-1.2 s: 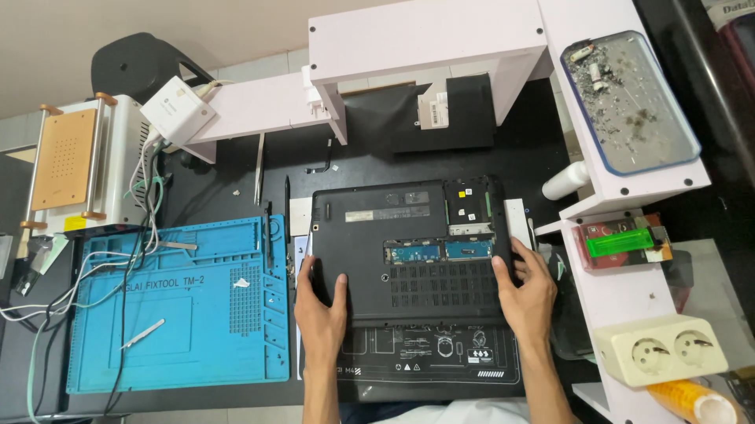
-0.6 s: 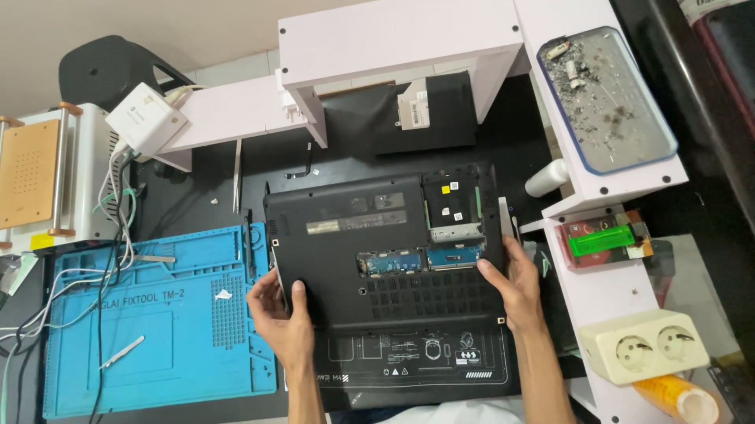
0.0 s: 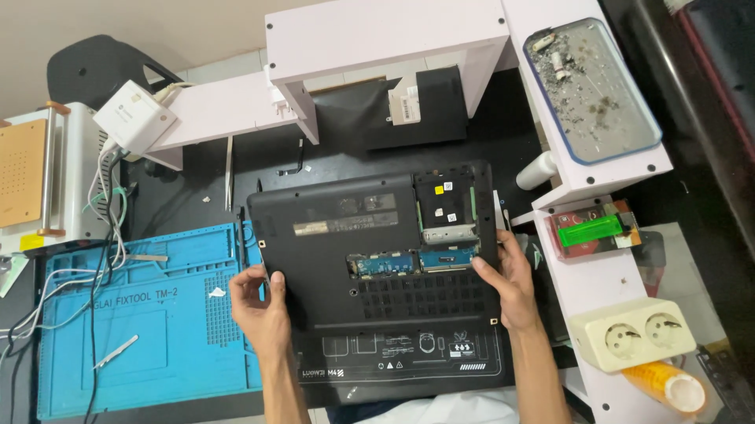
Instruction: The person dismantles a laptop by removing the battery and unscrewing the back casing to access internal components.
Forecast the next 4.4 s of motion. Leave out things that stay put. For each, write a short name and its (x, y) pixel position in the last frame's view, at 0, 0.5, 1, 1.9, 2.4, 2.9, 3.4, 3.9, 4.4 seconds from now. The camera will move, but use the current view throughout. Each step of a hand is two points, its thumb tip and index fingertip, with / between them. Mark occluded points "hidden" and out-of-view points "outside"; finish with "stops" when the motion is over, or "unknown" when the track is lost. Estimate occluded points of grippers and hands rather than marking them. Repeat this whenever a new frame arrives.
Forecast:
black laptop: (375, 251) (383, 263) (384, 259) stops
black-handled screwdriver: hidden hidden (273, 282) (286, 267) (280, 263) (276, 268) (273, 273) (260, 273) (236, 266)
left hand: (281, 279)/(261, 275) (288, 271)/(276, 271) (289, 271)/(272, 267) (307, 261)/(281, 254) (299, 261)/(275, 255) (288, 273)/(274, 264) (269, 291)/(263, 288) (251, 303)/(246, 302) (211, 284)/(210, 275)
right hand: (475, 266)/(479, 234) (468, 255)/(475, 241) (469, 251)/(485, 233) (475, 252)/(494, 229) (479, 265)/(489, 231) (466, 259)/(487, 225) (465, 256)/(491, 223) (474, 250)/(489, 226) (335, 288)/(333, 252)

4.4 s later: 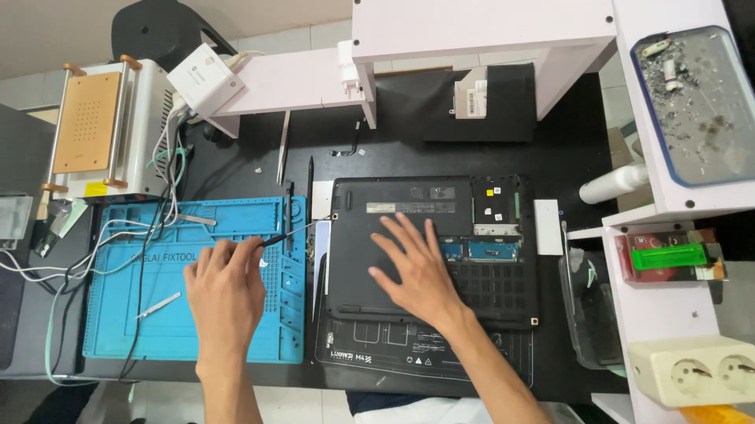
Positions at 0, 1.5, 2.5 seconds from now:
black-handled screwdriver: (281, 237) (318, 194) (316, 199)
left hand: (256, 252)/(255, 242) (300, 193)/(307, 185) (303, 196)/(312, 188)
right hand: (373, 273)/(375, 237) (357, 276)/(361, 235) (357, 277)/(360, 235)

